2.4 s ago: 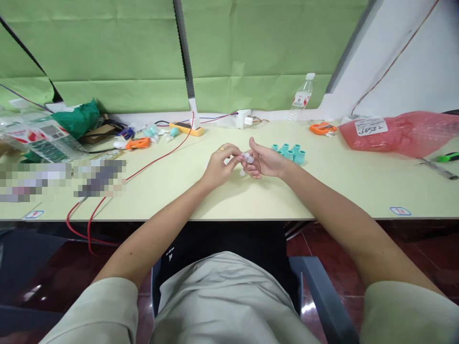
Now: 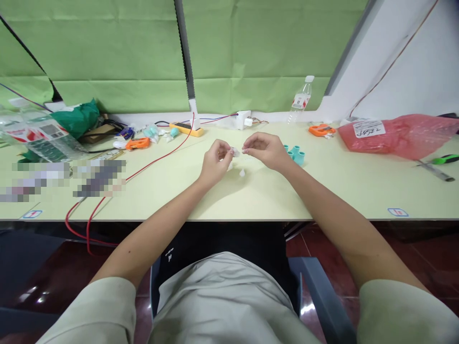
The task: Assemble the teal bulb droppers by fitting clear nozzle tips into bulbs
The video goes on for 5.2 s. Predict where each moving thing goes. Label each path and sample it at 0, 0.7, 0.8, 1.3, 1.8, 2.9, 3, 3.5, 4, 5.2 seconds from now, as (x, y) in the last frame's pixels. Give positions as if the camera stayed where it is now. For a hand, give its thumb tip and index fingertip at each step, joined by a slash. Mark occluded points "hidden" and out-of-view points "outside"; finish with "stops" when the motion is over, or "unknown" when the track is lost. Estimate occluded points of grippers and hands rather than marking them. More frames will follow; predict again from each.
clear plastic nozzle cap: (234, 153) (231, 159) (234, 162) (228, 158) stops
white cone nozzle tip: (242, 173) (242, 173) (242, 173) (243, 171) (236, 153) (242, 156) (242, 157) (244, 160) (242, 160) (242, 155)
left hand: (235, 151)/(230, 152) (233, 165)/(236, 160) (234, 169)/(239, 164) (244, 175)/(244, 169) (235, 154)/(233, 155) (241, 158)/(238, 156) (241, 158)/(238, 157) (243, 160)/(238, 160) (242, 159)/(237, 159) (241, 155)/(238, 155)
right hand: (242, 153)/(246, 148) (249, 166)/(246, 166) (250, 165)/(248, 165) (249, 162)/(250, 161) (244, 154)/(249, 151) (243, 160)/(244, 153) (244, 161)/(243, 155) (246, 164)/(246, 159) (245, 163)/(245, 159) (245, 158)/(243, 156)

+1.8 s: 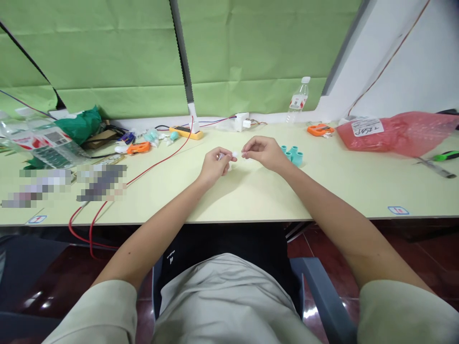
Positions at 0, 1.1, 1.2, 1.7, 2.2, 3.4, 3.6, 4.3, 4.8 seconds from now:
white cone nozzle tip: (235, 155) (240, 157) (240, 159) (242, 162) (240, 162) (240, 157) (240, 159) (244, 171) (242, 179)
left hand: (234, 156)/(232, 157) (239, 159)/(237, 158) (239, 160)/(237, 159) (242, 161)/(237, 162) (240, 161)/(235, 161) (239, 157)/(236, 157) (240, 157)/(236, 158) (238, 170)/(244, 172) (235, 177)/(245, 179)
right hand: (242, 156)/(247, 152) (241, 162)/(243, 155) (243, 162)/(242, 157) (245, 165)/(244, 160) (243, 165)/(244, 161) (243, 160)/(241, 157) (243, 161)/(243, 159) (276, 145)/(275, 146) (278, 161)/(275, 155)

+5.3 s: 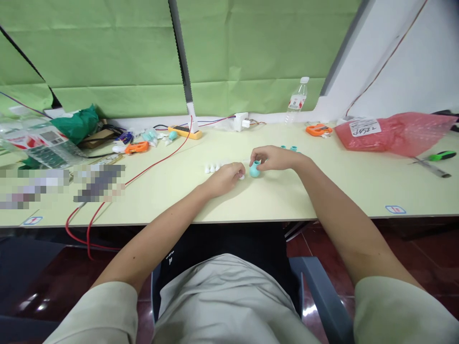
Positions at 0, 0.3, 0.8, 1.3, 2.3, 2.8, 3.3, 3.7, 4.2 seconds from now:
white cone nozzle tip: (242, 177) (236, 160) (237, 161) (239, 160) (237, 162) (238, 160) (239, 159) (239, 161) (238, 163)
left hand: (238, 174)/(244, 176) (237, 159)/(236, 156) (238, 162)/(235, 157) (239, 163)/(233, 154) (245, 171)/(233, 159) (245, 170)/(234, 160) (240, 164)/(232, 161) (241, 165)/(232, 164) (239, 167)/(232, 166)
right hand: (260, 170)/(253, 165) (248, 174)/(245, 175) (238, 166)/(242, 166) (239, 162)/(240, 162) (239, 162)/(240, 161) (241, 158)/(241, 159) (241, 159)/(243, 161) (241, 161)/(242, 165) (236, 162)/(242, 163)

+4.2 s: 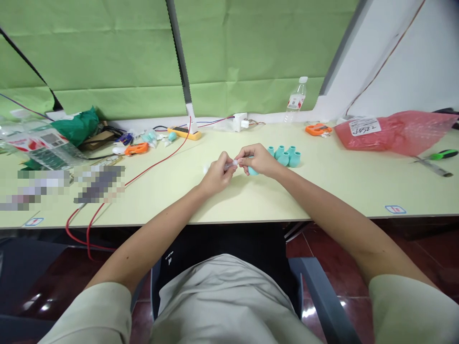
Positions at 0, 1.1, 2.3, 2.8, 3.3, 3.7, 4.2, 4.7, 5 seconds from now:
clear plastic nozzle cap: (229, 165) (221, 153) (215, 149) (224, 155) (226, 160) (230, 162) (235, 168) hidden hidden
white cone nozzle tip: (235, 163) (221, 147) (221, 151) (231, 160) (236, 160) (236, 161) hidden hidden hidden
teal rubber bulb: (252, 170) (243, 173) (240, 174) (245, 162) (247, 159) (245, 161) (246, 164) (248, 166) (249, 168)
left hand: (237, 167)/(229, 167) (227, 151)/(223, 149) (220, 145)/(216, 146) (234, 156)/(224, 157) (237, 164)/(227, 158) (237, 163)/(232, 166) (238, 173)/(235, 174) (235, 175)/(239, 175) (236, 174)/(241, 177)
right hand: (233, 163)/(239, 163) (242, 172)/(231, 165) (238, 182)/(230, 170) (241, 167)/(242, 168) (243, 167)/(245, 163) (244, 167)/(242, 165) (242, 175)/(244, 173) (244, 179)/(246, 177) (244, 179)/(247, 178)

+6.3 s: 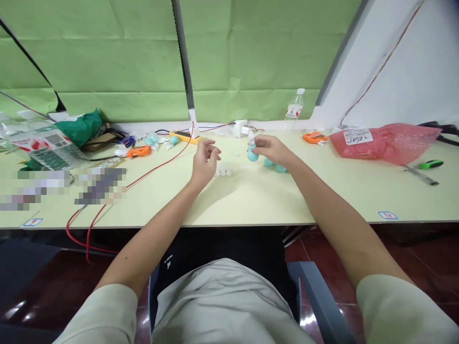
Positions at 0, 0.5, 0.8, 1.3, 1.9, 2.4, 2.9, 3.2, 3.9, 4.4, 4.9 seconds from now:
clear plastic nozzle cap: (239, 156) (239, 156) (239, 156) (239, 156) (234, 151) (214, 138) (209, 144) (211, 147) (260, 138) (268, 137) (267, 138)
left hand: (216, 150)/(214, 144) (206, 152)/(209, 149) (200, 154)/(203, 151) (210, 152)/(216, 151) (232, 155)/(234, 153) (219, 142)/(217, 139) (211, 148)/(212, 141) (213, 149)/(215, 144) (231, 159)/(235, 160) (251, 162)/(253, 166) (252, 163)/(252, 168)
right hand: (250, 153)/(251, 148) (251, 153)/(250, 147) (252, 151)/(251, 146) (253, 151)/(252, 145) (262, 139)/(257, 136) (252, 155)/(249, 156) (247, 161)/(244, 162) (240, 155)/(239, 156) (259, 138)/(258, 137) (269, 135)/(270, 138) (267, 136)/(269, 139)

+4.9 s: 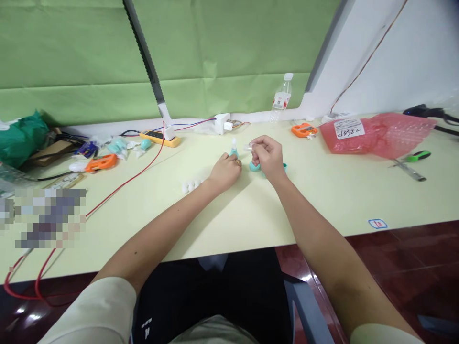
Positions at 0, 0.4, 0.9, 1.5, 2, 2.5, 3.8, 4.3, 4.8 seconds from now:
clear plastic nozzle cap: (250, 147) (234, 158) (220, 175) (217, 174) (216, 175) (214, 175) (213, 175) (213, 178) (215, 180)
left hand: (236, 171)/(237, 176) (220, 167)/(225, 168) (214, 179)/(218, 176) (215, 179)/(216, 178) (214, 177)/(214, 177) (217, 178)/(217, 172) (216, 181)/(212, 172) (217, 182)/(214, 176) (220, 185)/(216, 177)
right hand: (250, 144)/(253, 148) (234, 161)/(234, 161) (217, 177)/(216, 176) (218, 177)/(215, 175) (216, 177)/(212, 172) (216, 178)/(211, 172) (215, 178)/(215, 169) (216, 180)/(217, 174) (217, 182)/(217, 177)

